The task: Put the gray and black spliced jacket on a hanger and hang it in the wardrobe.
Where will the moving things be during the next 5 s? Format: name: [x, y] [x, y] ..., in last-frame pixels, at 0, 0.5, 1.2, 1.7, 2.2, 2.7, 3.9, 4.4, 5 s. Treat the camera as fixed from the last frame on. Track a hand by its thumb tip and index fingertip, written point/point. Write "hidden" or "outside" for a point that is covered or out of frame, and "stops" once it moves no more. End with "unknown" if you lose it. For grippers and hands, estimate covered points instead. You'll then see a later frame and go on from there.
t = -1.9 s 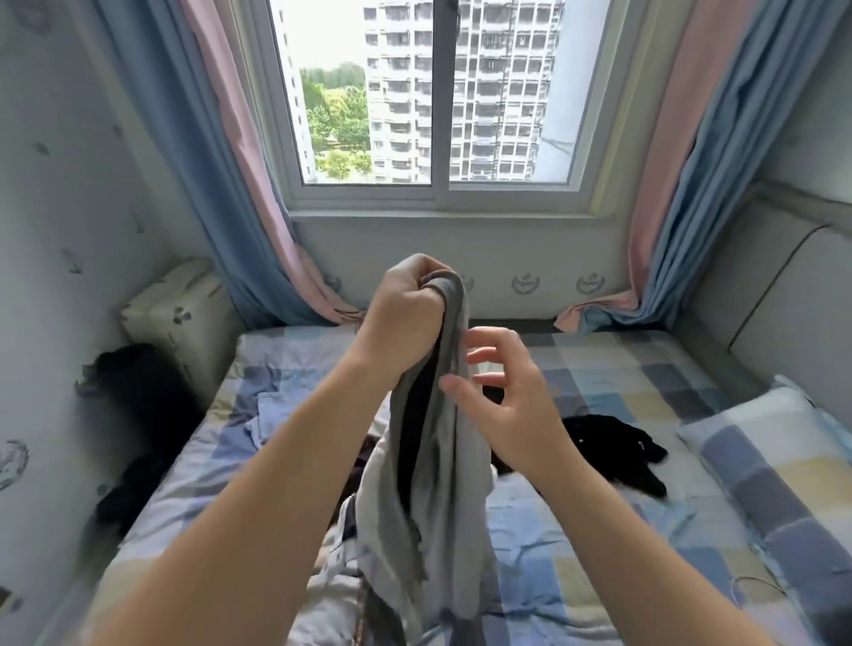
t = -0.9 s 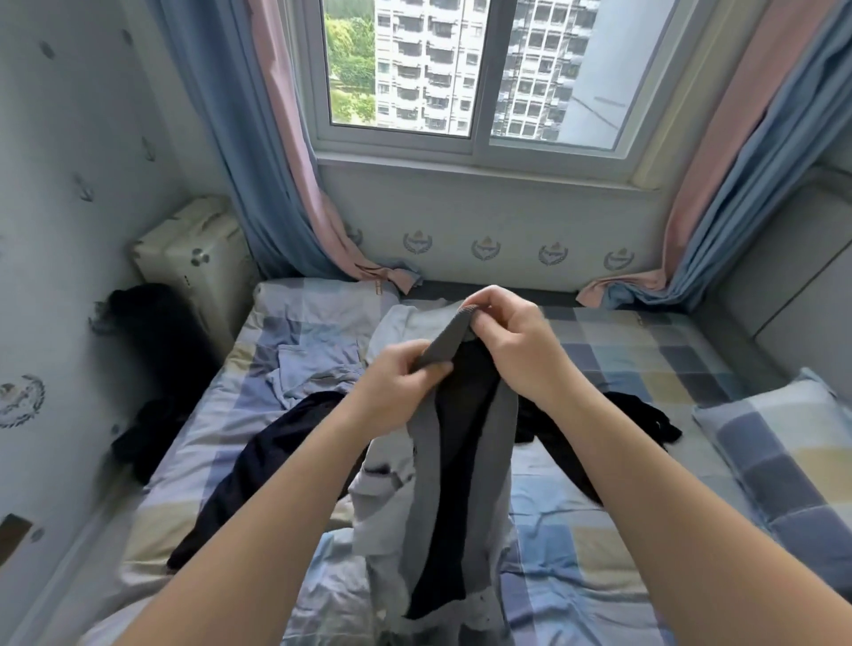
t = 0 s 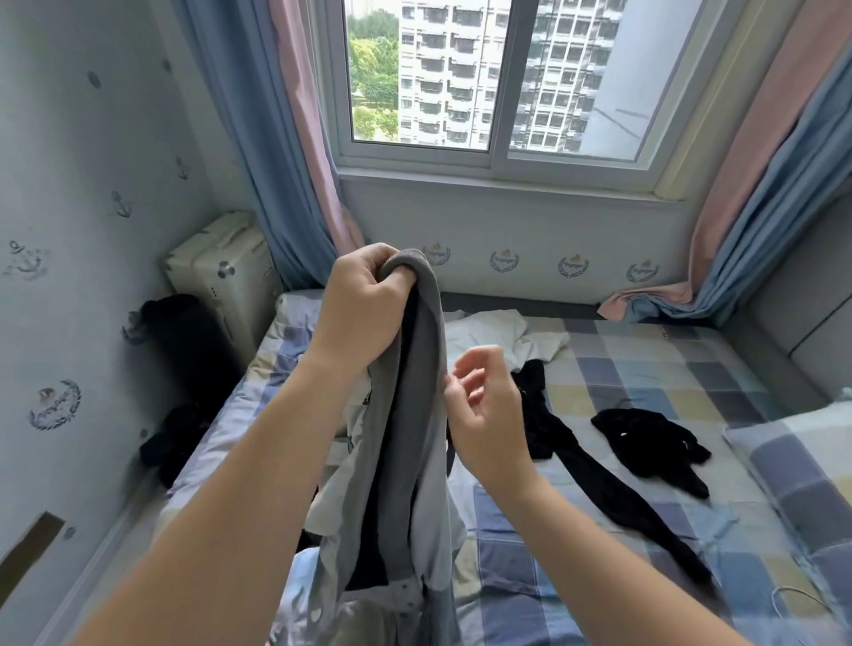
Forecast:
gray and black spliced jacket: [393, 466] [400, 479] [468, 477] [444, 496] [439, 504] [469, 482] [434, 490] [492, 504] [454, 489]
left hand: [403, 268]/[413, 282] [396, 281]/[411, 293] [491, 385]/[479, 349] [439, 340]/[435, 368] [425, 364]/[424, 361] [492, 439]/[484, 432] [429, 375]/[438, 381] [494, 429]/[506, 402] [457, 343]/[442, 369]
right hand: [446, 380]/[453, 379] [451, 462]/[447, 473] [483, 315]/[484, 330] [472, 438]/[481, 436] [507, 400]/[519, 429] [516, 328]/[509, 348] [484, 425]/[476, 435] [495, 377]/[497, 388] [516, 477]/[513, 469]

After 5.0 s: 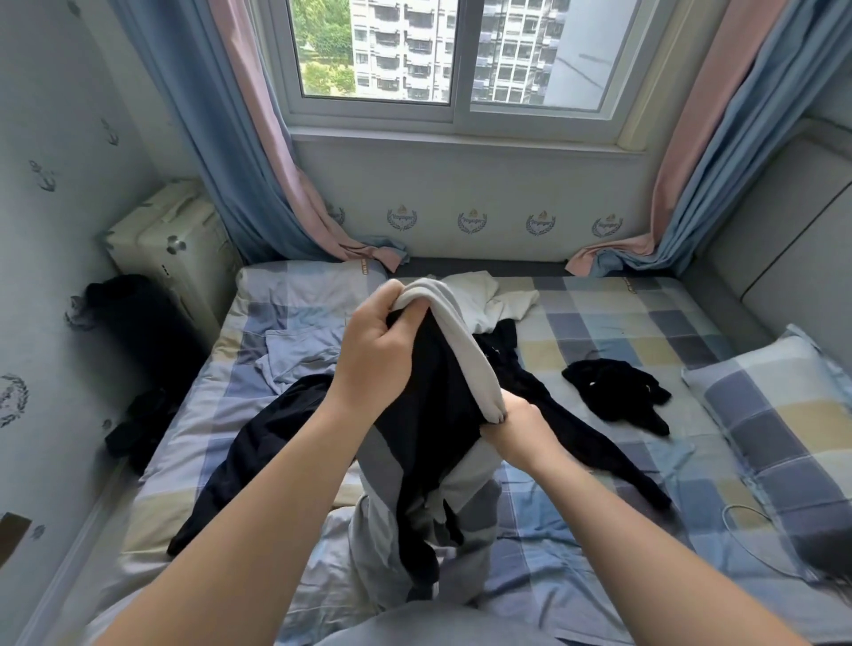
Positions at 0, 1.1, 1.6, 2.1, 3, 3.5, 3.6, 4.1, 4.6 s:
gray and black spliced jacket: [429, 446] [429, 464] [408, 463] [447, 460] [431, 470] [428, 471] [430, 472] [477, 493] [460, 492]
left hand: [421, 298]/[406, 326] [420, 345]/[442, 343] [375, 354]/[392, 347] [454, 398]/[456, 438] [396, 362]/[410, 355] [405, 353]/[419, 350] [386, 357]/[403, 355] [489, 423]/[474, 396] [409, 379]/[421, 377]
right hand: [490, 430]/[487, 423] [468, 424]/[482, 424] [501, 411]/[482, 410] [506, 345]/[493, 357] [483, 449]/[477, 452] [480, 464]/[474, 467] [516, 472]/[504, 471] [479, 369]/[485, 386] [525, 416]/[519, 419]

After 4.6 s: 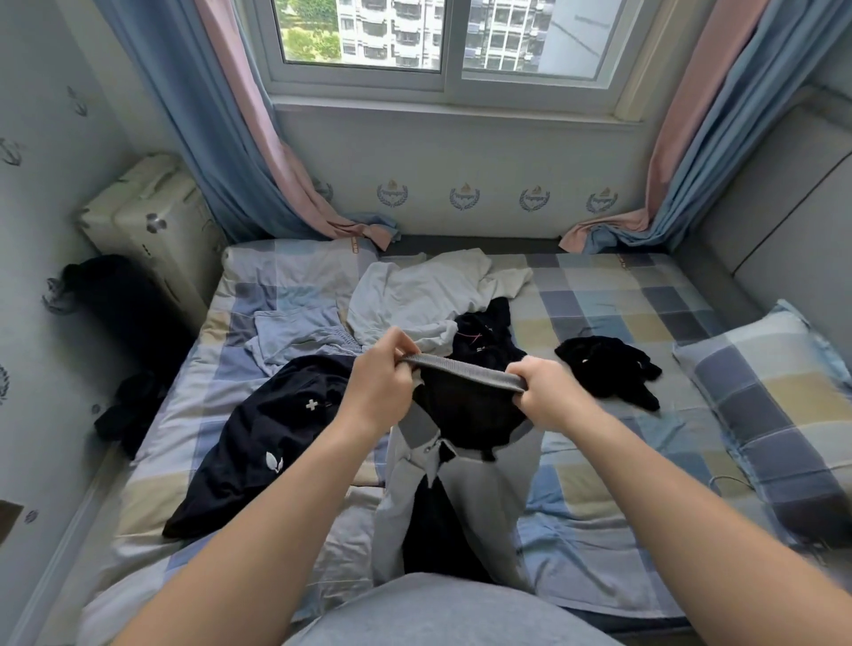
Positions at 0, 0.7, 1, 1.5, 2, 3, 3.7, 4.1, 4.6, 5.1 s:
gray and black spliced jacket: [455, 473] [520, 486] [657, 602] outside hidden hidden hidden hidden hidden hidden
left hand: [401, 359]/[414, 358] [507, 361]/[507, 371] [667, 511]/[654, 495] outside unknown
right hand: [520, 395]/[515, 398] [683, 409]/[650, 406] outside unknown

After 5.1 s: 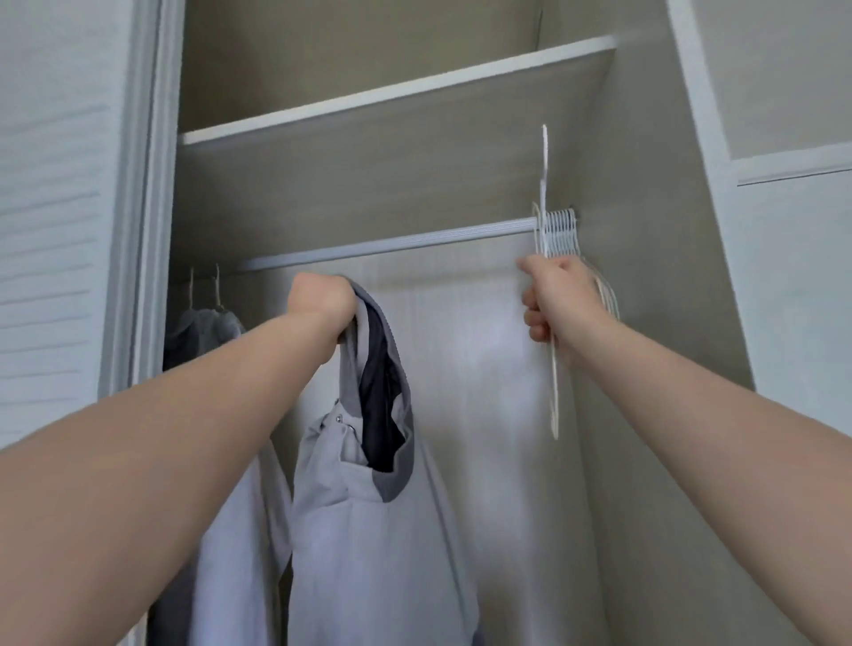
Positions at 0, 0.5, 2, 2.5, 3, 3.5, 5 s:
gray and black spliced jacket: [375, 493] [254, 574] hidden hidden hidden hidden hidden
white wire hanger: [549, 293] [583, 309] hidden hidden hidden hidden hidden
left hand: [332, 299]/[340, 295] [202, 47]/[222, 23] unknown
right hand: [526, 267]/[541, 269] [576, 196]/[574, 204] unknown

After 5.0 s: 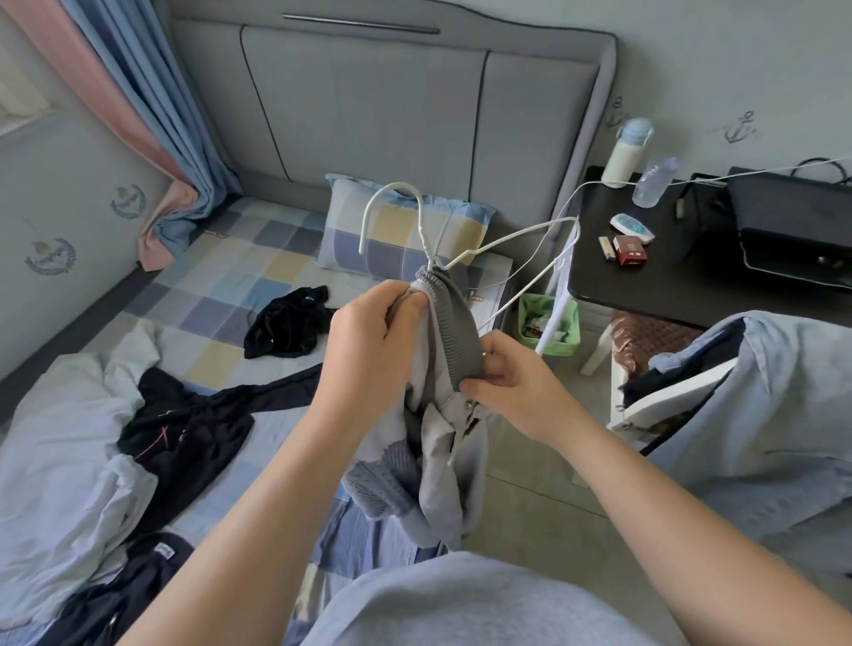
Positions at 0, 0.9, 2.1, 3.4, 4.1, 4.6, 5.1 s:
gray and black spliced jacket: [423, 413] [406, 444] [457, 437] [512, 388] [536, 404] [527, 405] [514, 400]
white wire hanger: [439, 280] [401, 357] [480, 343] [537, 263] [573, 264] [543, 302] [547, 276]
left hand: [415, 292]/[400, 332] [377, 362]/[365, 392] [443, 338]/[457, 345] [488, 328]/[446, 322] [458, 216]/[441, 253] [404, 234]/[421, 217] [419, 239]/[437, 239]
right hand: [461, 386]/[465, 373] [563, 373]/[560, 385] [490, 327]/[503, 335] [534, 216]/[528, 255] [575, 244]/[553, 272] [549, 288]/[540, 318] [544, 258]/[556, 294]

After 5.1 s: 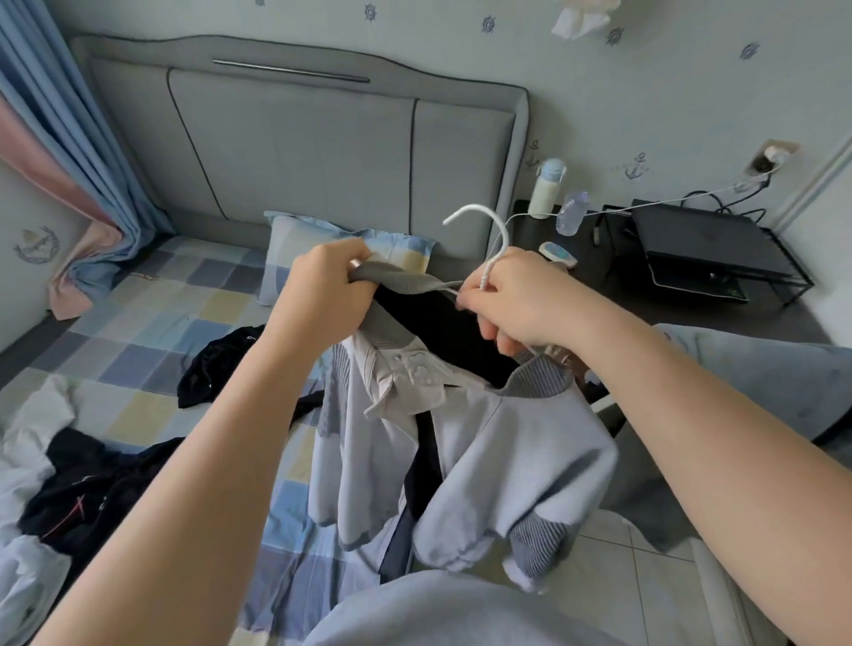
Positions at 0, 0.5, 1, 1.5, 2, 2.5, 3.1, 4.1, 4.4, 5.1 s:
gray and black spliced jacket: [453, 426] [471, 428] [422, 408] [405, 415] [437, 376] [598, 438] outside outside outside outside
white wire hanger: [473, 306] [470, 308] [412, 282] [384, 270] [416, 265] [644, 349] outside outside outside hidden
left hand: [351, 277]/[369, 276] [417, 306]/[398, 266] [335, 277]/[336, 284] [309, 288]/[319, 278] [344, 278]/[352, 267] [559, 331]/[567, 327] outside outside outside outside
right hand: [468, 289]/[482, 322] [457, 278]/[459, 310] [541, 382]/[543, 383] [567, 311]/[559, 315] [605, 285]/[600, 293] [745, 434]/[766, 457] outside outside outside unknown

